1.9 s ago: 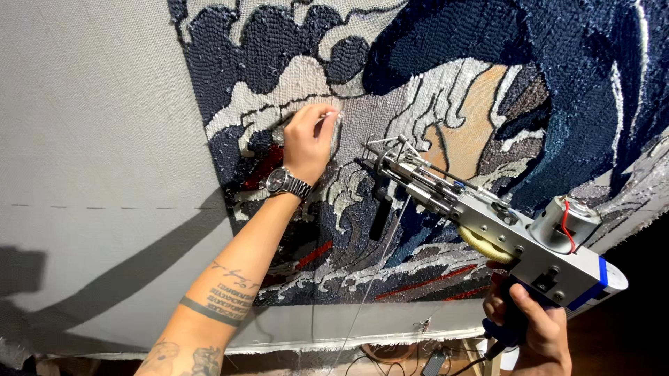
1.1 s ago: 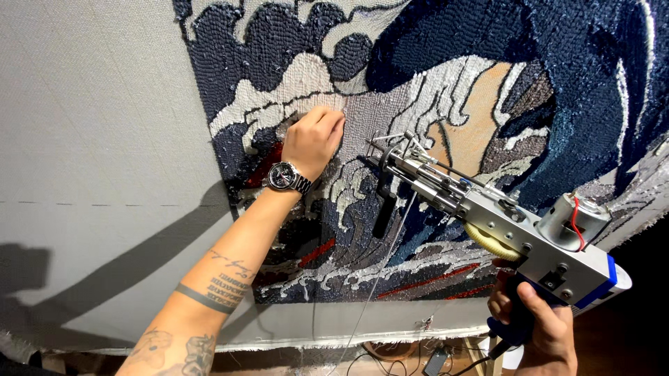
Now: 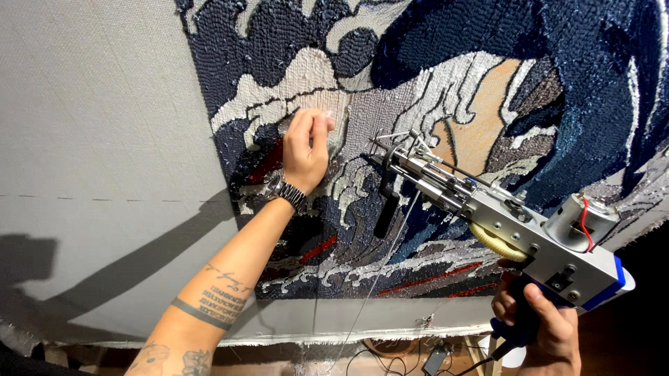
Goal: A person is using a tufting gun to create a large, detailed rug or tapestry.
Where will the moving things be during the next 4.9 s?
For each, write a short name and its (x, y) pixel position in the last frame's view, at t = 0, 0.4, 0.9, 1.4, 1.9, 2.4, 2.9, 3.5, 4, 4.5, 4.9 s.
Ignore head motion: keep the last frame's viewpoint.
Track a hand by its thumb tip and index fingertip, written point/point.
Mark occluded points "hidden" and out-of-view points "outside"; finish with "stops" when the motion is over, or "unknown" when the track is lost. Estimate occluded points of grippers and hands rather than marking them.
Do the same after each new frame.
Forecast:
silver and blue tufting gun: (513, 230) (503, 222) (498, 221) (491, 221) (479, 216) (466, 211) (441, 210) (447, 214) (451, 206) (460, 195) (464, 188)
left hand: (328, 119)/(331, 124) (390, 214)/(379, 204) (395, 216)/(400, 216) (390, 219)/(398, 208) (387, 210)/(391, 203) (380, 204)/(387, 198) (366, 192)/(366, 180) (358, 196)/(360, 177) (361, 189)/(361, 171) (365, 178)/(363, 161) (364, 170)/(368, 156)
right hand: (529, 289)/(523, 260) (521, 280)/(506, 257) (518, 279)/(495, 252) (511, 278)/(506, 250) (496, 270)/(494, 250) (477, 262)/(479, 266) (441, 255)/(449, 274) (447, 263)/(453, 262) (454, 265)/(460, 255) (462, 258)/(462, 249) (465, 249)/(461, 233)

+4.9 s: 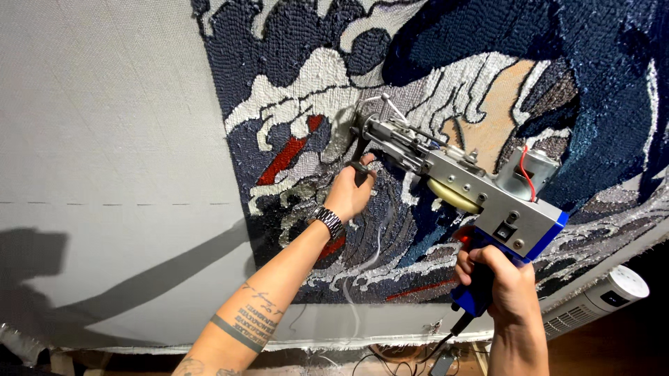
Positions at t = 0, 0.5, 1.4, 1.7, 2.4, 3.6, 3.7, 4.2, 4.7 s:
silver and blue tufting gun: (473, 190) (484, 195) (494, 227) (481, 225) (449, 205) (457, 206) (457, 205) (463, 199) (472, 189)
left hand: (371, 172)/(375, 158) (393, 181)/(396, 180) (400, 204)/(405, 194) (387, 208)/(390, 189) (372, 196)/(374, 175) (366, 196)/(371, 176) (366, 196)/(371, 178) (368, 190)/(374, 170) (372, 180)/(377, 160)
right hand: (473, 252)/(469, 235) (487, 258)/(493, 251) (503, 293)/(507, 279) (492, 292)/(500, 282) (457, 266)/(451, 249) (466, 265)/(457, 253) (466, 265)/(462, 250) (470, 262)/(465, 251) (476, 254)/(464, 243)

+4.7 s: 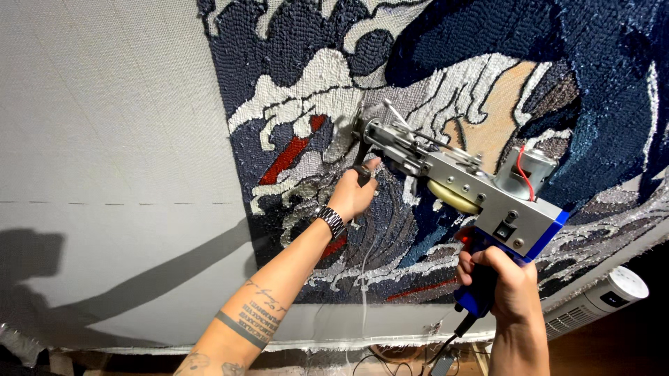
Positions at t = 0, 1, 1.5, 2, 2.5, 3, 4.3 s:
silver and blue tufting gun: (473, 189) (504, 212) (514, 221) (485, 226) (480, 219) (455, 205) (453, 209)
left hand: (373, 180)/(378, 160) (405, 198)/(413, 197) (412, 209)/(408, 213) (403, 218)/(394, 185) (395, 208)/(393, 185) (373, 199)/(380, 174) (365, 196)/(369, 178)
right hand: (476, 254)/(465, 242) (511, 282)/(506, 264) (524, 297)/(499, 259) (497, 292)/(487, 260) (492, 287)/(491, 266) (463, 270)/(459, 252) (461, 270)/(455, 254)

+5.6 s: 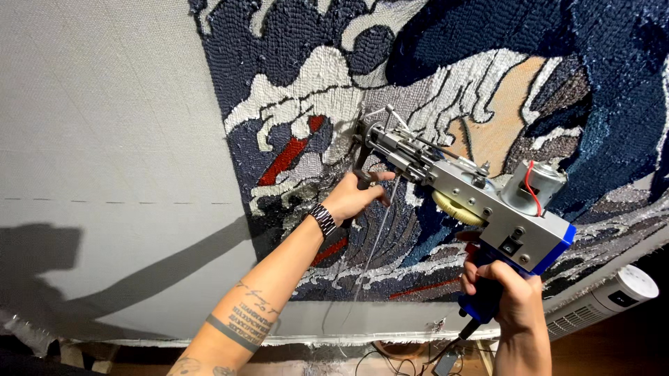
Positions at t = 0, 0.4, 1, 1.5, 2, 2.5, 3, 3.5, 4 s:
silver and blue tufting gun: (476, 203) (500, 222) (497, 233) (479, 223) (457, 219) (441, 218) (453, 217) (456, 212) (459, 213)
left hand: (380, 188)/(391, 174) (402, 202)/(408, 208) (401, 221)/(410, 221) (395, 205)/(397, 189) (386, 194)/(388, 184) (382, 196)/(378, 181) (376, 192)/(380, 181) (370, 193)/(372, 176) (365, 199)/(371, 198)
right hand: (481, 269)/(480, 246) (510, 290)/(504, 269) (512, 304)/(500, 271) (488, 294)/(486, 278) (473, 284)/(470, 260) (458, 295)/(465, 258) (466, 280)/(455, 256) (461, 274)/(457, 256) (461, 278)/(460, 263)

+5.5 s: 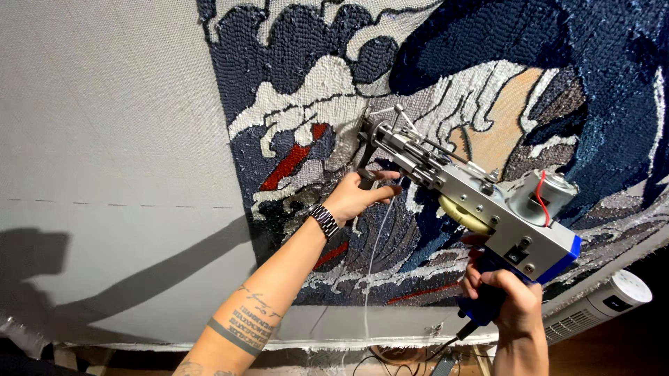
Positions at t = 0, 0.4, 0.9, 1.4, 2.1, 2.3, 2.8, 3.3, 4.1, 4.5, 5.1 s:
silver and blue tufting gun: (482, 210) (514, 234) (519, 245) (508, 244) (505, 245) (503, 242) (501, 239) (500, 232) (509, 220) (507, 207) (504, 199)
left hand: (397, 189)/(398, 176) (416, 201)/(413, 202) (383, 197)/(380, 172) (352, 138)/(351, 140) (336, 146)/(345, 154) (355, 141)/(350, 134) (341, 132)/(342, 136) (358, 130)/(363, 105) (403, 201)/(405, 184) (415, 197)/(411, 196) (414, 198)/(411, 195)
right hand: (485, 278)/(479, 259) (514, 301)/(497, 281) (525, 309)/(505, 278) (517, 314)/(500, 289) (516, 312)/(493, 286) (514, 309)/(512, 286) (516, 309)/(503, 283) (509, 302)/(493, 280) (518, 292)/(494, 269) (518, 279)/(515, 250) (518, 270)/(507, 232)

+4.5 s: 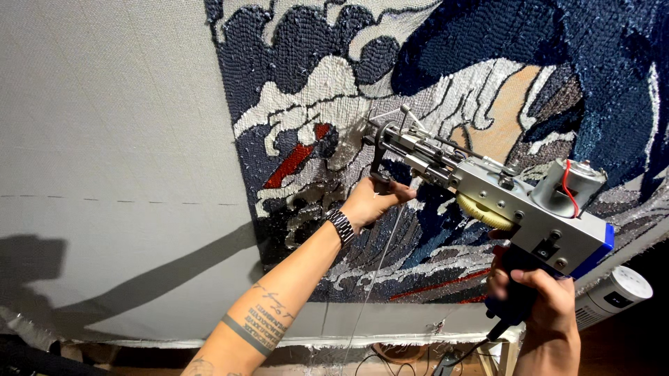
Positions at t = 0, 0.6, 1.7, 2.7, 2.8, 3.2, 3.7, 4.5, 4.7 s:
silver and blue tufting gun: (505, 204) (502, 196) (506, 197) (479, 181) (479, 181) (493, 188) (499, 189) (486, 176) (486, 175)
left hand: (414, 195)/(410, 194) (414, 196)/(410, 193) (390, 188)/(383, 186) (389, 169)/(384, 169) (386, 169)/(386, 168) (387, 174)/(390, 157) (390, 176)/(396, 164) (386, 170)/(392, 167) (389, 174)/(391, 171)
right hand: (517, 274)/(514, 246) (517, 265)/(505, 229) (524, 265)/(508, 232) (496, 250)/(490, 217) (492, 251)/(493, 225) (511, 258)/(495, 220) (519, 263)/(506, 225) (502, 238)/(483, 238) (495, 229)/(490, 235)

